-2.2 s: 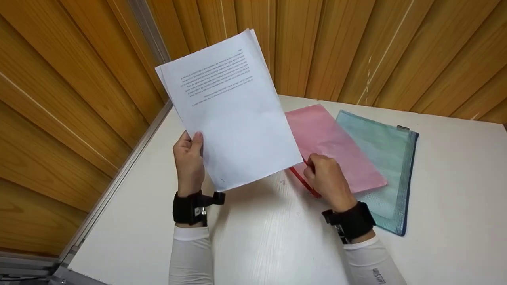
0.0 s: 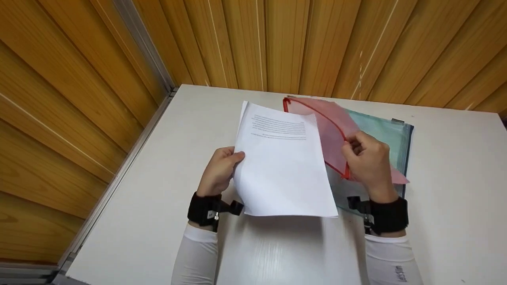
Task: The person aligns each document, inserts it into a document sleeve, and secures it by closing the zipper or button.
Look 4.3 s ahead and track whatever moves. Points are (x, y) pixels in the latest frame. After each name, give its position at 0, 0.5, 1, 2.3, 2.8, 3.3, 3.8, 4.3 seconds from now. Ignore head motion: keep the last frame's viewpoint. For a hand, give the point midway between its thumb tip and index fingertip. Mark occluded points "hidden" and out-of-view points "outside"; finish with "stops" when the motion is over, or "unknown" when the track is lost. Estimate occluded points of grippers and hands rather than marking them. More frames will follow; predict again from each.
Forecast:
stack of printed white paper: (283, 160) (282, 158) (280, 151) (278, 148) (279, 148) (282, 156) (283, 157) (287, 160)
pink zippered document sleeve: (341, 140) (336, 143) (331, 145) (329, 146) (329, 145) (332, 150) (334, 150) (342, 148)
left hand: (251, 156) (251, 153) (249, 149) (246, 149) (246, 148) (253, 146) (250, 147) (261, 162)
right hand: (351, 144) (341, 149) (336, 159) (328, 166) (328, 166) (327, 168) (328, 165) (332, 159)

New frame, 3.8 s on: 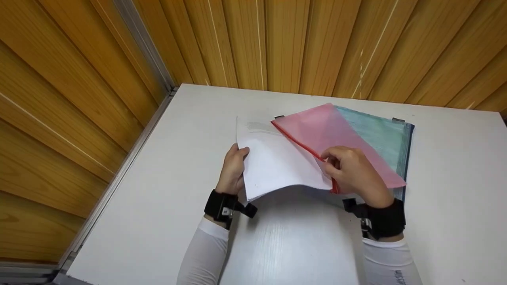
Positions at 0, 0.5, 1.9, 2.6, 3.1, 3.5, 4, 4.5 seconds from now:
stack of printed white paper: (284, 156) (288, 160) (274, 148) (278, 150) (282, 152) (282, 153) (283, 152) (290, 157)
pink zippered document sleeve: (334, 150) (342, 148) (317, 141) (319, 147) (323, 149) (323, 153) (318, 153) (313, 159)
left hand: (251, 147) (261, 161) (247, 146) (252, 147) (257, 147) (255, 148) (258, 145) (265, 148)
right hand: (328, 165) (332, 158) (322, 170) (318, 173) (315, 179) (308, 175) (302, 172) (297, 175)

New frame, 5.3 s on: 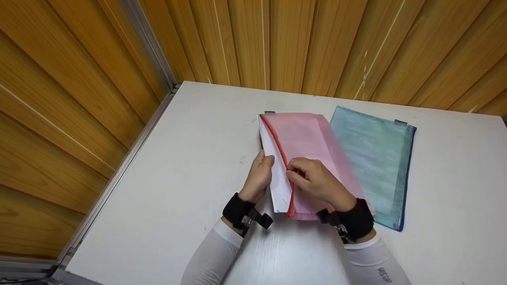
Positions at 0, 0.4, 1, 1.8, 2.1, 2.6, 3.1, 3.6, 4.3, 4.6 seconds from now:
left hand: (278, 153) (285, 160) (286, 169) (286, 171) (285, 172) (289, 198) (296, 203) (300, 179) (296, 175) (293, 177)
right hand: (294, 178) (290, 181) (289, 180) (292, 177) (295, 175) (303, 169) (306, 165) (298, 183) (301, 175) (299, 173)

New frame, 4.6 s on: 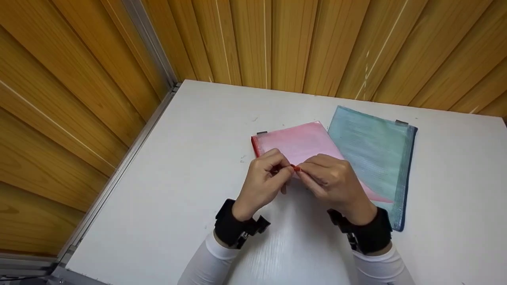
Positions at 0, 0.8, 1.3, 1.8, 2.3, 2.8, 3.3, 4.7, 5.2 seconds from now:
pink zippered document sleeve: (309, 162) (294, 156) (293, 156) (293, 154) (292, 152) (291, 152) (290, 154) (286, 173) (283, 179)
left hand: (294, 176) (293, 173) (288, 168) (281, 162) (272, 155) (264, 151) (261, 148) (246, 147) (237, 145)
right hand: (301, 172) (306, 170) (314, 168) (321, 166) (324, 169) (322, 171) (318, 174) (276, 213) (271, 227)

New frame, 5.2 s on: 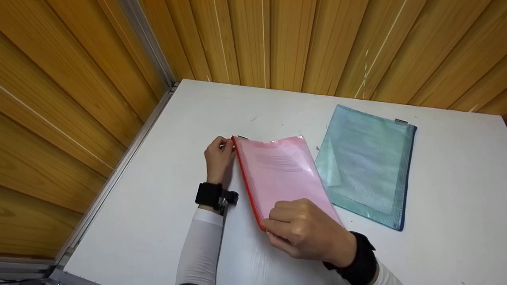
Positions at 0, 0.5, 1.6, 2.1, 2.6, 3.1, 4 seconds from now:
stack of printed white paper: (284, 179) (279, 173) (287, 160) (272, 161) (265, 150) stops
pink zippered document sleeve: (282, 180) (278, 174) (287, 160) (271, 161) (263, 150) stops
teal zippered document sleeve: (365, 164) (365, 164) (365, 164) (365, 164) (365, 164) (366, 165) (379, 172)
left hand: (236, 146) (230, 145) (258, 156) (240, 154) (231, 149) (241, 155) (251, 167)
right hand: (270, 229) (285, 220) (269, 183) (291, 176) (327, 179) (335, 198) (357, 212)

